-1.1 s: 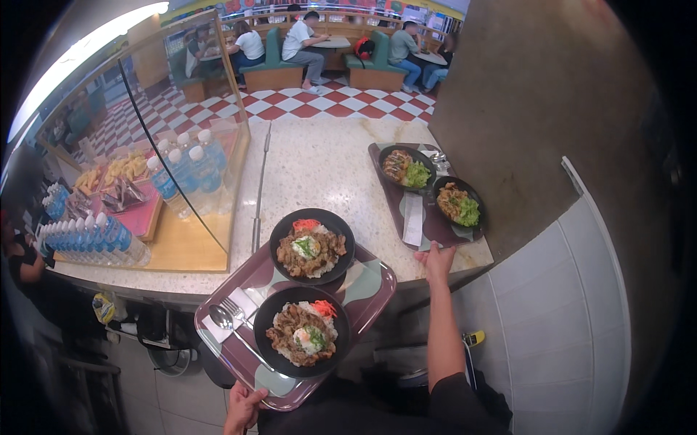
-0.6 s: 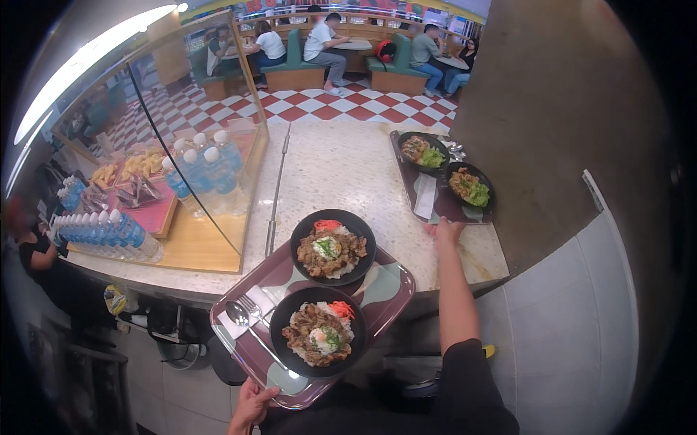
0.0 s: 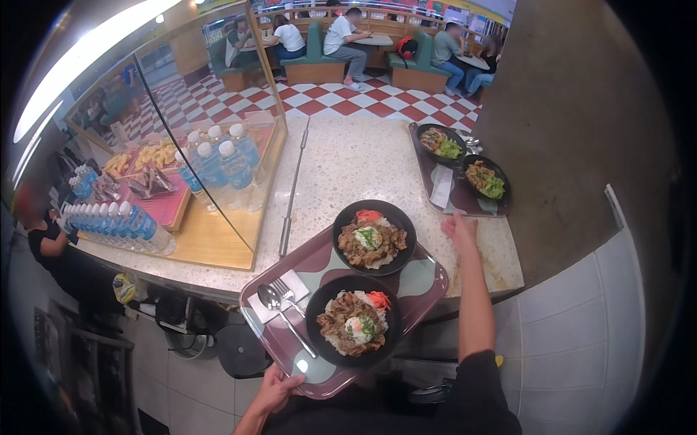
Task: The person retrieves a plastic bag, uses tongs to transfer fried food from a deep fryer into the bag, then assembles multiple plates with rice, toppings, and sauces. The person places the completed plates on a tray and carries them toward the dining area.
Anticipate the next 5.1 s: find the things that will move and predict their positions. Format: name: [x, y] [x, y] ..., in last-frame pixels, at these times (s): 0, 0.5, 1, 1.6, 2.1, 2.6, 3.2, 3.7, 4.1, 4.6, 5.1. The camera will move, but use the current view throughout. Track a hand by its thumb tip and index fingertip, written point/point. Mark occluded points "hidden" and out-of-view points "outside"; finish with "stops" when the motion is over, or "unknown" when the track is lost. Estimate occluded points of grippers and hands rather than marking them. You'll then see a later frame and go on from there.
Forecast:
maroon tray with two beef and egg rice bowls: [343, 304] [357, 287] [352, 263] [345, 231] [346, 196] [349, 192] [349, 192] hidden hidden hidden hidden
left hand: [303, 375]/[299, 358] [314, 352]/[312, 335] [278, 302]/[267, 289] [301, 296]/[302, 291] [301, 253]/[303, 242] [295, 356]/[297, 345] outside outside outside outside outside
right hand: [457, 213]/[469, 218] [453, 271]/[455, 263] [445, 279]/[449, 274] [431, 260]/[435, 256] [424, 223]/[429, 221] [439, 210]/[443, 212] [382, 290]/[393, 285] [194, 428]/[199, 422] [203, 412]/[206, 410] [150, 399]/[154, 401] [124, 420]/[126, 419]

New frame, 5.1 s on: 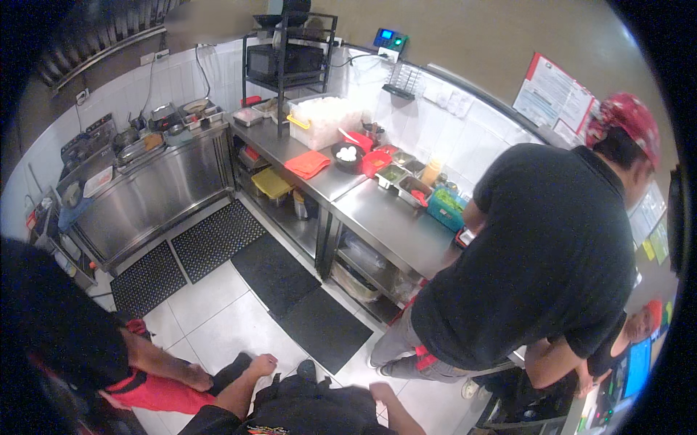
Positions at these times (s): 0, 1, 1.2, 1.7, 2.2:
left hand: [276, 365]/[278, 362] [225, 295]/[224, 298] [213, 275]/[213, 279] [205, 277]/[206, 280] [164, 258]/[165, 261]
right hand: [370, 390]/[370, 392] [288, 268]/[298, 278] [273, 261]/[286, 268] [252, 226]/[263, 232] [140, 136]/[137, 139]

